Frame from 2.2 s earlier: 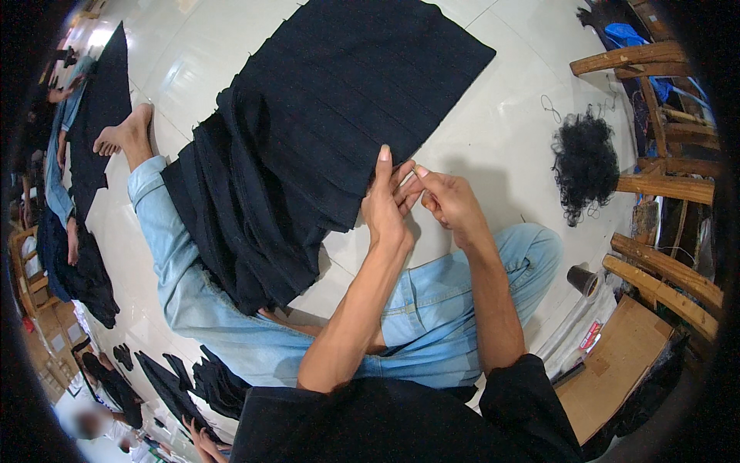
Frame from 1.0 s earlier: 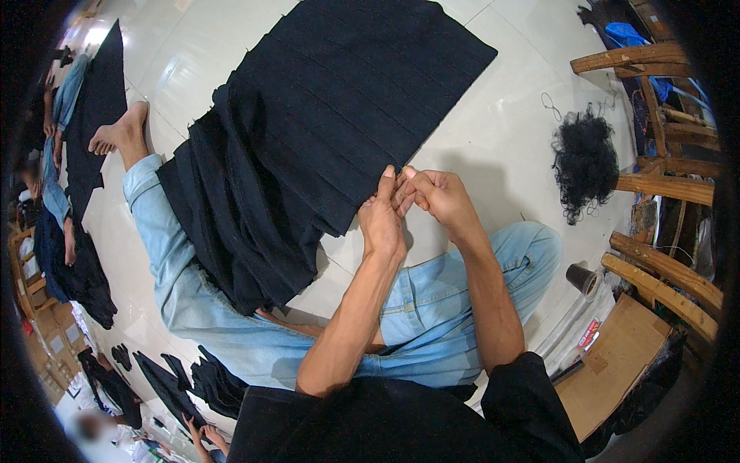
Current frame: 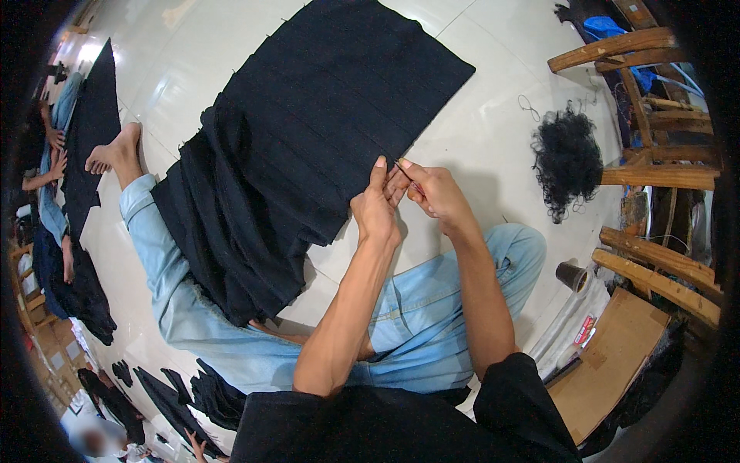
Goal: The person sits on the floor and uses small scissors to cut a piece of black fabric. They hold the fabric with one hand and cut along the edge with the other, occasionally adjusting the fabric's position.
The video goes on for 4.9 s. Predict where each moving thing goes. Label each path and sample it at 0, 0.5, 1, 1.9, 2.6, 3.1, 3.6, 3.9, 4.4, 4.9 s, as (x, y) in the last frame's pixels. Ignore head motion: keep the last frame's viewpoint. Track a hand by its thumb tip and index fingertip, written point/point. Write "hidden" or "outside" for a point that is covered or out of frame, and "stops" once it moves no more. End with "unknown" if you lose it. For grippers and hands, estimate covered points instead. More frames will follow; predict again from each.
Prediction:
black pleated fabric: (301, 145) (304, 147) (305, 145) (309, 145) (310, 143) (313, 141) (314, 142) (313, 144) (313, 143) (328, 139)
small red-handled scissors: (399, 166) (401, 168) (405, 168) (405, 166) (413, 164) (425, 158) (418, 162) (418, 163) (419, 162) (487, 135)
left hand: (381, 160)/(388, 163) (380, 159)/(390, 165) (382, 159)/(389, 160) (383, 158)/(383, 157) (385, 154)/(394, 157) (401, 145)/(403, 146) (395, 154)/(398, 153) (395, 154)/(398, 154) (398, 154)/(398, 153) (450, 144)/(448, 158)
right hand: (406, 161)/(397, 187) (402, 162)/(397, 190) (406, 161)/(402, 188) (409, 158)/(403, 186) (417, 161)/(413, 188) (430, 152)/(418, 175) (420, 154)/(414, 181) (419, 154)/(412, 180) (419, 157)/(413, 181) (477, 118)/(475, 134)

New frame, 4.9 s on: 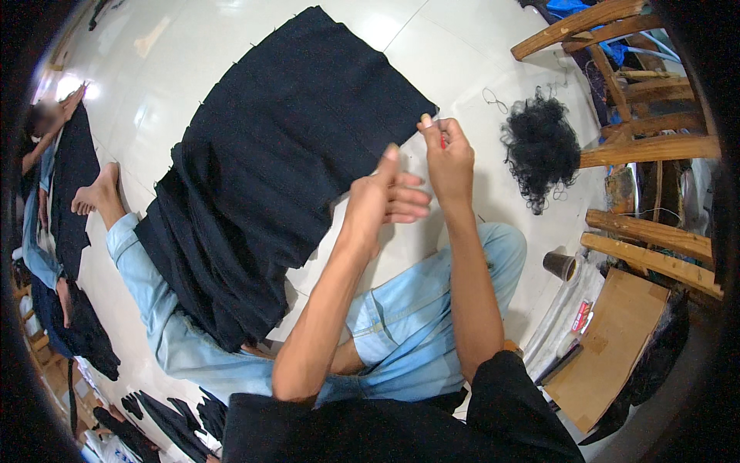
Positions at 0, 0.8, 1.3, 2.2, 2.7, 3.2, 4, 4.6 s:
black pleated fabric: (275, 168) (216, 224) (214, 220) (232, 214) (231, 243) stops
small red-handled scissors: (443, 134) (368, 174) (447, 120) (587, 153) (652, 208) hidden hidden (692, 170)
left hand: (403, 151)/(405, 164) (279, 214)/(267, 187) (258, 150)/(222, 122) (250, 145)/(214, 131) (362, 209)/(358, 167) (323, 241)/(314, 204) (355, 308)/(355, 282) (515, 213)/(482, 110)
right hand: (429, 118)/(431, 135) (353, 171)/(360, 169) (440, 116)/(421, 106) (584, 157)/(583, 153) (646, 206)/(632, 183) (482, 117)/(482, 120) (702, 140)/(693, 125) (681, 171)/(641, 116)

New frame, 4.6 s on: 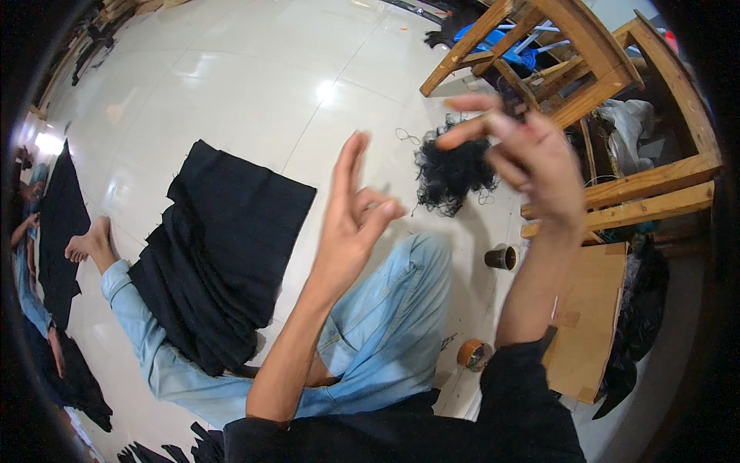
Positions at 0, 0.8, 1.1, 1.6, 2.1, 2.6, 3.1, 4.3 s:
black pleated fabric: (222, 252) (222, 252) (222, 252) (222, 252) (222, 252) (200, 248) (204, 241) (208, 229)
small red-handled scissors: (517, 110) (645, 301) (571, 285) (414, 247) (312, 222) (309, 215) (313, 217) (303, 232)
left hand: (398, 201)/(366, 142) (335, 100)/(336, 78) (410, 147)/(425, 123) (316, 98)/(325, 57) (284, 296)/(288, 283) (278, 252)/(298, 246) (286, 229)/(304, 222) (289, 235)/(306, 232)
right hand: (495, 115)/(459, 100) (671, 293)/(673, 295) (412, 280)/(396, 286) (364, 354)/(359, 351) (298, 237)/(315, 247) (289, 225)/(302, 235) (311, 210)/(315, 235) (303, 228)/(310, 250)

